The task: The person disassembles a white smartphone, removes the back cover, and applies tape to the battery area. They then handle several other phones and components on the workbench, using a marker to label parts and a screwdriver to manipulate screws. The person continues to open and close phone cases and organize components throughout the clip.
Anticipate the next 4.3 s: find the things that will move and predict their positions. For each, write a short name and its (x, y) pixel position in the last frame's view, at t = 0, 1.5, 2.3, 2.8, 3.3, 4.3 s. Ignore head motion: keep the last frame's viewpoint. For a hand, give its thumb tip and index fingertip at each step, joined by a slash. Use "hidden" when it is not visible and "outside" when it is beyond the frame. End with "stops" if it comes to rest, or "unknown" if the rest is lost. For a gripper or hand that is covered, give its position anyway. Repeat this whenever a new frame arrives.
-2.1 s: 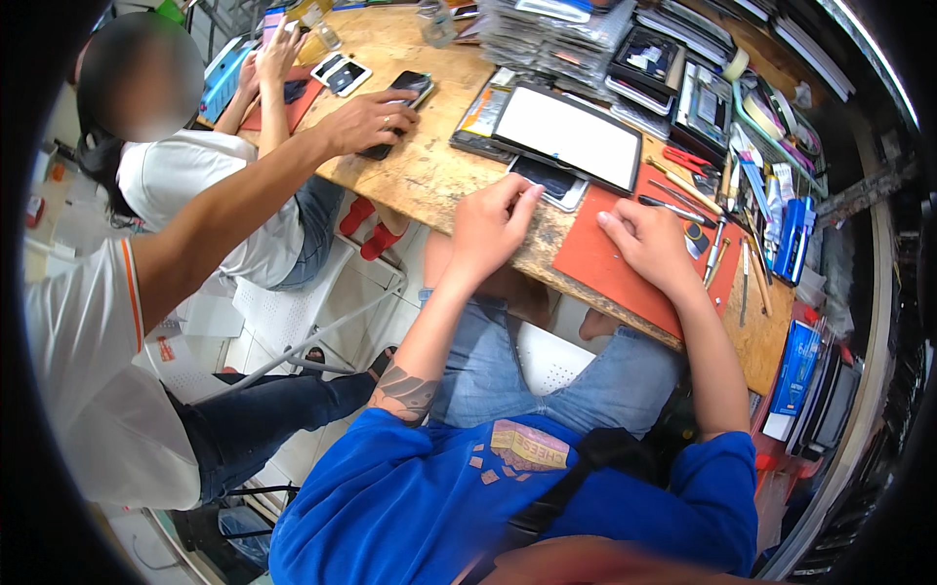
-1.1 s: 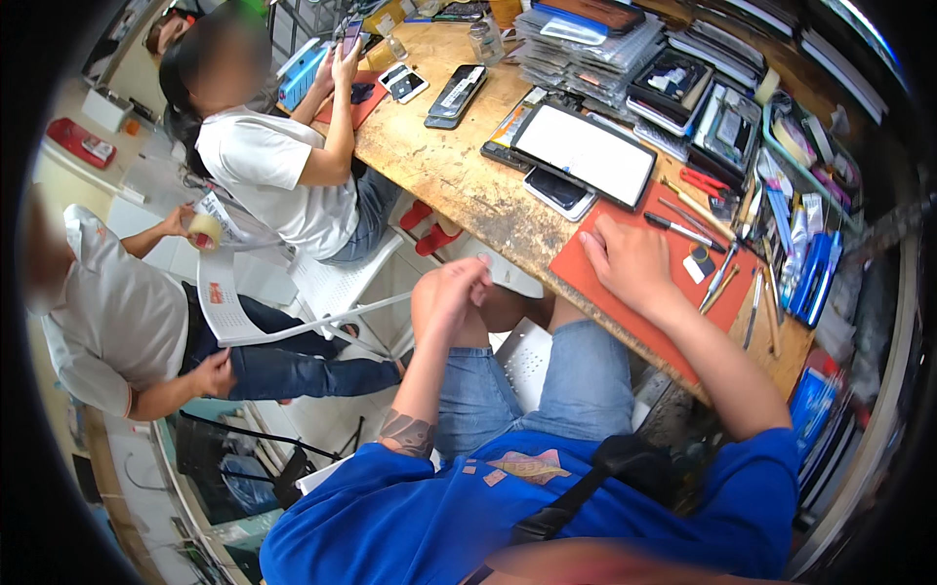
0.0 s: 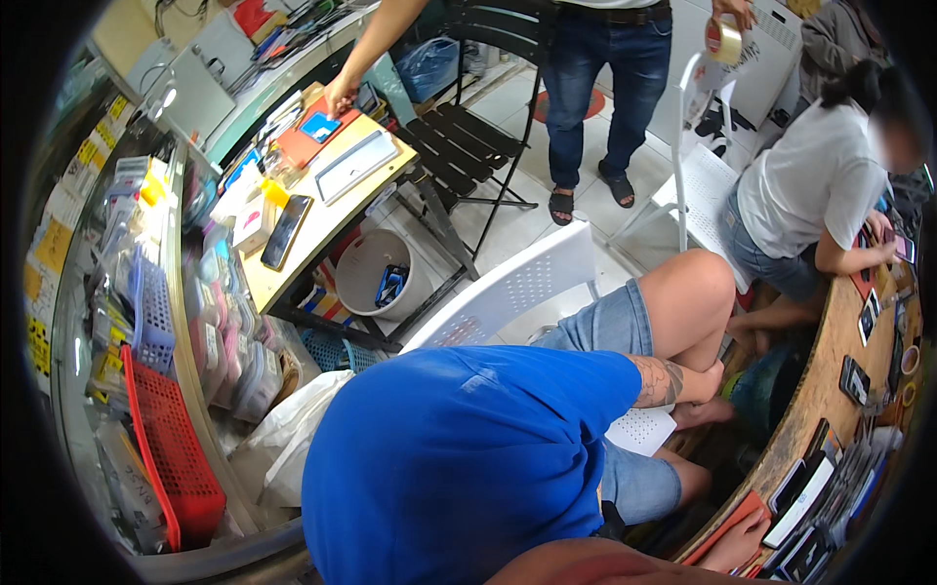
blue phone back cover: (319, 127) (389, 143) (460, 165) (597, 214) (694, 258) (692, 263)
left hand: (684, 447)/(682, 429) (367, 115)/(341, 127) (434, 145)/(441, 148) (579, 177)/(573, 189) (689, 236)/(678, 237) (694, 235)/(678, 239)
right hand: (764, 510)/(756, 520) (761, 511)/(754, 520) (582, 187)/(565, 162) (708, 212)/(705, 208) (714, 273)/(719, 264) (738, 258)/(736, 266)

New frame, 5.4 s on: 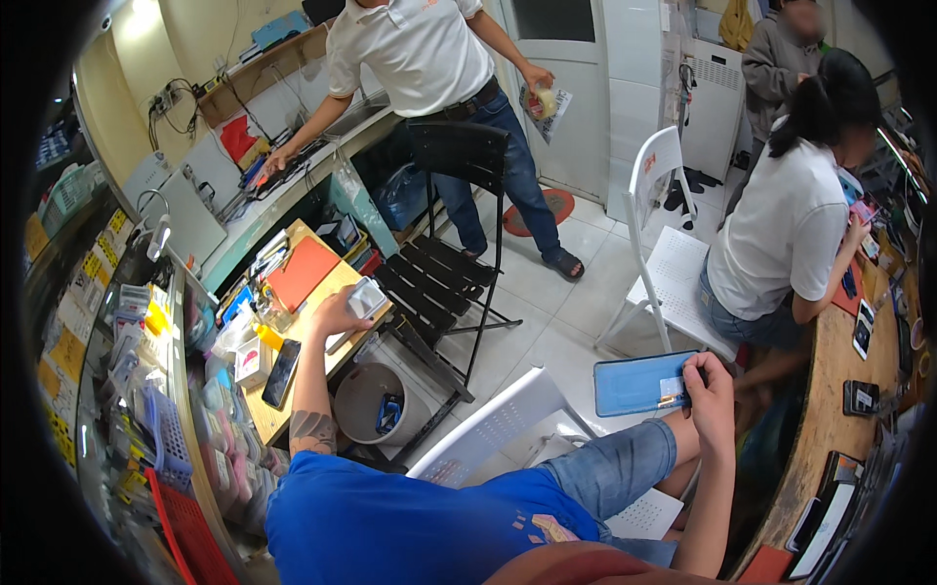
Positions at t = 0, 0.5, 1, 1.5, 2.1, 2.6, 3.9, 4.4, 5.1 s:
blue phone back cover: (644, 385) (666, 403) (752, 506) outside outside outside outside stops
shallow white tray: (359, 309) (381, 294) (692, 342) (793, 512) (765, 572) (780, 552) (768, 562) stops
black-screen smartphone: hidden hidden (709, 80) (709, 80) (709, 80) (709, 80) (709, 80) (730, 543) (751, 551)
left hand: (371, 327)/(353, 284) (396, 303)/(371, 261) (649, 350)/(681, 282) (758, 506)/(811, 476) (729, 565)/(786, 558) (756, 528)/(793, 507) (824, 454)/(807, 470) (742, 541)/(753, 535) (775, 534)/(783, 521)
right hand: (687, 367)/(686, 372) (714, 392)/(709, 397) (781, 525)/(776, 523) unknown

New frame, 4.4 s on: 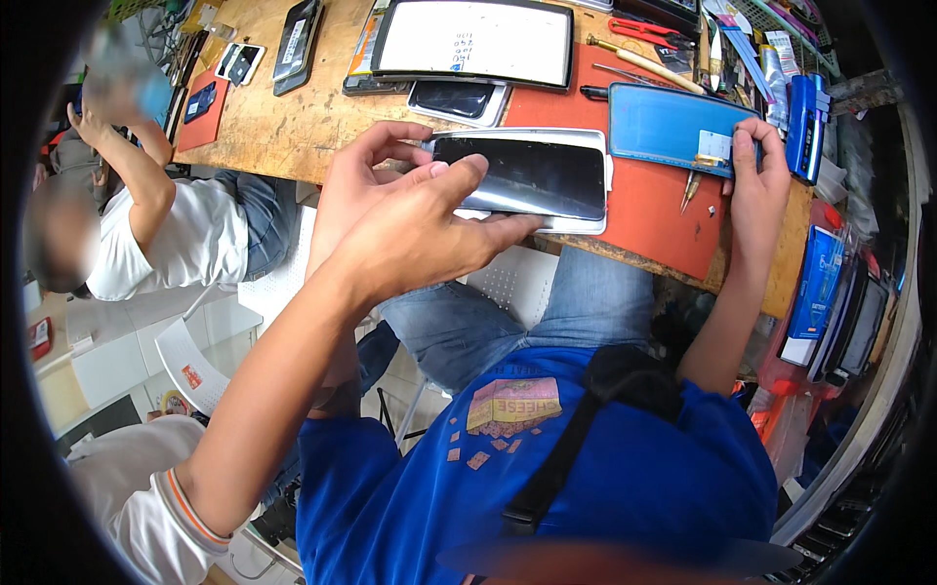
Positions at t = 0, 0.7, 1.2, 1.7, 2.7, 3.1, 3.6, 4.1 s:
blue phone back cover: (679, 130) (681, 126) (678, 114) (680, 122) (676, 128) (675, 129) (675, 128) (623, 136)
black-screen smartphone: (520, 177) (513, 186) (491, 251) (502, 197) (531, 187) stops
black tray with white paper label: (473, 41) (473, 41) (473, 41) (473, 41) (473, 41) (479, 39) outside (723, 123)
left hand: (485, 238)/(477, 212) (470, 176)/(456, 151) (498, 165)/(469, 149) (486, 175)/(460, 146) (470, 181)/(474, 127) (446, 66)/(451, 66) (396, 14)/(396, 7) (641, 113)/(673, 112)
right hand: (740, 127)/(732, 129) (738, 130)/(735, 131) (733, 119)/(734, 111) (734, 135)/(735, 127) (728, 132)/(729, 134) (726, 135)/(727, 137) (726, 135)/(726, 135) (708, 130)/(711, 126)

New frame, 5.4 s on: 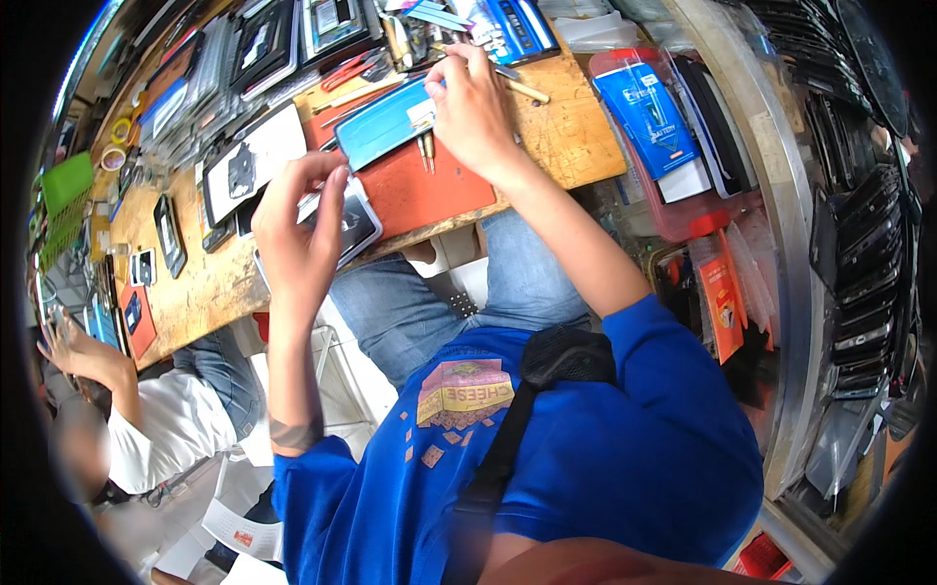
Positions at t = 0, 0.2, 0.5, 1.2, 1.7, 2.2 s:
blue phone back cover: (388, 124) (388, 122) (353, 142) (378, 135) (415, 72) (454, 53)
blue battery package: (646, 120) (646, 120) (646, 120) (656, 123) (507, 133) (416, 331)
left hand: (348, 165)/(344, 158) (347, 191)/(345, 184) (515, 114)/(499, 97) (657, 83)/(616, 62) (457, 134)/(397, 109) (338, 325)/(332, 312)
right hand: (433, 88)/(437, 81) (424, 96)/(428, 91) (419, 102)/(423, 96) (421, 98)/(426, 90) (472, 58)/(476, 52) (482, 50)/(487, 43)

